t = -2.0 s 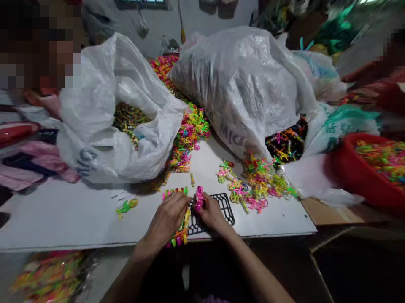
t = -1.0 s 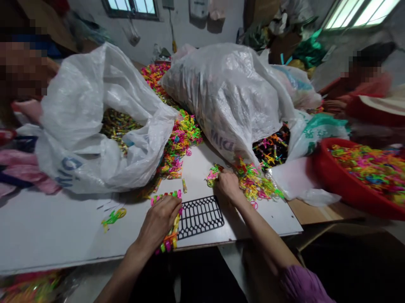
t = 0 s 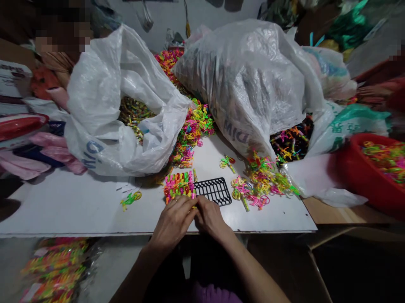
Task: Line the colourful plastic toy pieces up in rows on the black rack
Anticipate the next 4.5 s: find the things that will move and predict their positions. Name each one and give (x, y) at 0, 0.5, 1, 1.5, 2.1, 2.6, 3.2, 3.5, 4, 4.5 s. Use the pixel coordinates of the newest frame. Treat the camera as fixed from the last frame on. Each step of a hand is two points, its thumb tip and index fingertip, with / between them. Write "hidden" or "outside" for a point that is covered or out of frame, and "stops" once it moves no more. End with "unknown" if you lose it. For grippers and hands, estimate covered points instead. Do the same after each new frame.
black plastic rack: (200, 194) (204, 195) (200, 203) (201, 202) (206, 201) (198, 204) (198, 203) (196, 202) (198, 202) (196, 210)
green and yellow toy bicycle: (227, 163) (227, 163) (213, 163) (199, 185) hidden hidden hidden hidden hidden hidden
pink and lime toy bicycle: (239, 190) (239, 190) (239, 190) (239, 190) (245, 185) (216, 192) (200, 213) (194, 206) hidden hidden
yellow toy bicycle with red and blue wheels: hidden hidden hidden hidden hidden (229, 172) (229, 172) (229, 172) (229, 171) (206, 193)
left hand: (195, 209)/(199, 202) (194, 209)/(198, 208) (186, 201)/(188, 193) (194, 189)/(198, 187) (196, 189)/(197, 187) (192, 188)/(196, 186) (194, 218)/(199, 211) (195, 217)/(199, 212) (193, 204)/(196, 196) (194, 196)/(196, 197)
right hand: (196, 208)/(193, 206) (199, 207)/(197, 205) (216, 172)/(217, 171) (201, 192)/(196, 188) (236, 197)/(235, 193) (211, 200)/(210, 197) (201, 221)/(195, 214) (198, 217)/(193, 211) (231, 180)/(232, 177) (206, 198)/(205, 196)

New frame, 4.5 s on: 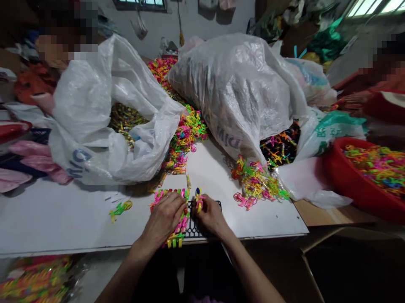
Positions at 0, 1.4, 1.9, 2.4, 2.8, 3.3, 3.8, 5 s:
black plastic rack: (189, 219) (187, 217) (187, 217) (187, 217) (186, 217) (188, 211) (188, 215) (182, 209)
green toy bicycle: hidden hidden (212, 189) (216, 177) (204, 214) (197, 219) (189, 212) hidden
yellow toy bicycle with green and red wheels: hidden (213, 170) (213, 170) (213, 170) (213, 170) (213, 170) (213, 170) (189, 191)
right hand: (200, 206)/(198, 203) (216, 183)/(212, 182) (230, 182)/(225, 180) (212, 190)/(217, 189) (195, 221)/(194, 218) (198, 229)/(192, 223) (204, 206)/(200, 205) (194, 199)/(188, 196)

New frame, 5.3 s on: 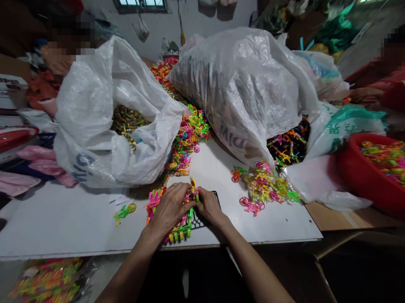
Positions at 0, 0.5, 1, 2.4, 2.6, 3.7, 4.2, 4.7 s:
black plastic rack: (187, 212) (186, 215) (193, 226) (186, 217) (186, 214) (187, 216) stops
orange and green toy bicycle: (239, 174) (239, 174) (237, 178) (194, 218) hidden hidden hidden hidden
yellow toy bicycle: hidden hidden hidden hidden hidden (217, 181) (202, 195) (195, 195)
left hand: (194, 200)/(192, 191) (195, 199)/(196, 197) (199, 209)/(201, 209) (190, 237)/(198, 229) (192, 237)/(199, 228) (192, 234)/(196, 228) (194, 230)/(196, 226) (199, 203)/(198, 197)
right hand: (197, 200)/(192, 197) (193, 202)/(192, 198) (245, 176)/(244, 178) (221, 211)/(215, 207) (252, 188)/(249, 185) (216, 190)/(215, 191) (203, 203)/(199, 200) (199, 204)/(195, 199)

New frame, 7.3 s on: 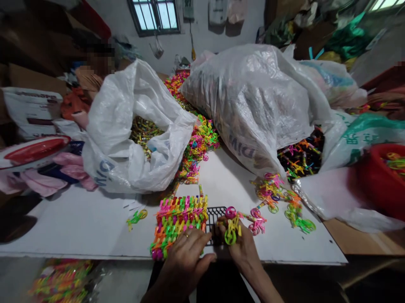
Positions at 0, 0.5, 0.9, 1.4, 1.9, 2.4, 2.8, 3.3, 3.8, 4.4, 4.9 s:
black plastic rack: (193, 226) (191, 228) (193, 230) (193, 227) (196, 234) (197, 230) (197, 232) (195, 233) (192, 231) (200, 227) (200, 230)
pink and yellow toy bicycle with green wheel: (232, 226) (228, 235) (221, 236) hidden hidden hidden hidden hidden hidden hidden hidden
pink toy bicycle: (256, 221) (256, 221) (256, 221) (256, 221) (256, 221) (249, 214) (250, 215) (224, 216) (214, 204) hidden hidden
yellow and orange toy bicycle: hidden hidden hidden hidden hidden hidden hidden hidden hidden (256, 182) (237, 197)
left hand: (211, 250)/(212, 235) (203, 251)/(212, 242) (199, 243)/(211, 239) (208, 245)/(212, 237) (210, 249)/(212, 241) (195, 217)/(192, 217) (195, 218)/(193, 217) (213, 217)/(219, 215) (216, 216)/(217, 216) stops
right hand: (220, 229)/(218, 224) (213, 237)/(222, 239) (212, 237)/(211, 236) (210, 241)/(206, 240) (228, 225)/(226, 219) (251, 228)/(247, 225) (253, 221)/(256, 223) (217, 220)/(216, 218) (213, 219)/(210, 216) (249, 194)/(244, 194) (239, 203)/(241, 204)

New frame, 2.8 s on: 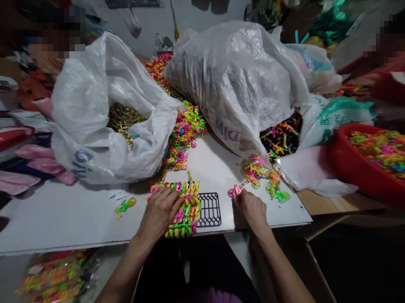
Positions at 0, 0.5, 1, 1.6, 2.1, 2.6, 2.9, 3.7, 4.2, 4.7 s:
pink toy bicycle: (235, 192) (211, 194) (201, 184) hidden hidden hidden hidden hidden hidden hidden
yellow and orange toy bicycle: hidden hidden hidden (242, 164) (224, 178) (213, 203) (212, 197) (202, 214) hidden hidden
pink toy bicycle with purple wheel: hidden hidden hidden hidden (237, 162) (237, 162) (237, 162) (237, 162) (240, 161) (225, 185)
left hand: (184, 198)/(182, 198) (201, 196)/(206, 194) (204, 195)/(205, 195) (205, 196)/(206, 195) (205, 195)/(205, 196) (203, 194)/(205, 193) (214, 205)/(210, 205) (200, 195)/(205, 192) (200, 219)/(206, 215) (200, 217)/(206, 211)
right hand: (239, 198)/(242, 199) (205, 199)/(205, 198) (202, 199)/(199, 197) (236, 175)/(231, 175) (227, 183)/(228, 184) (213, 210)/(213, 208) (215, 209)/(214, 205) (205, 221)/(200, 219) (231, 174)/(228, 173) (228, 190)/(231, 191)

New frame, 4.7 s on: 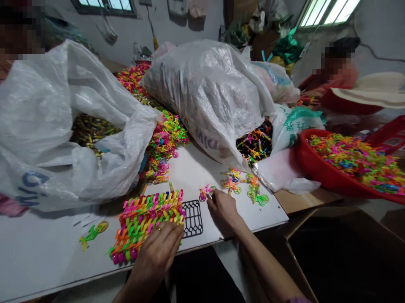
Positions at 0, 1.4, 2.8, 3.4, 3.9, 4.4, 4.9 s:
pink toy bicycle with purple wheel: (206, 194) (187, 200) hidden hidden hidden hidden hidden
yellow toy bicycle with blue wheel: (230, 183) (230, 183) (215, 182) (201, 195) (186, 217) (169, 210) hidden
left hand: (179, 233)/(186, 225) (188, 206)/(189, 204) (185, 207)/(188, 206) (181, 200)/(184, 202) (179, 198)/(183, 201) (182, 230)/(189, 223) (178, 241)/(187, 233)
right hand: (210, 198)/(214, 199) (212, 188)/(207, 183) (214, 196)/(211, 196) (198, 205)/(198, 205) (188, 227)/(187, 227) (187, 226)/(185, 228) (225, 209)/(219, 203)

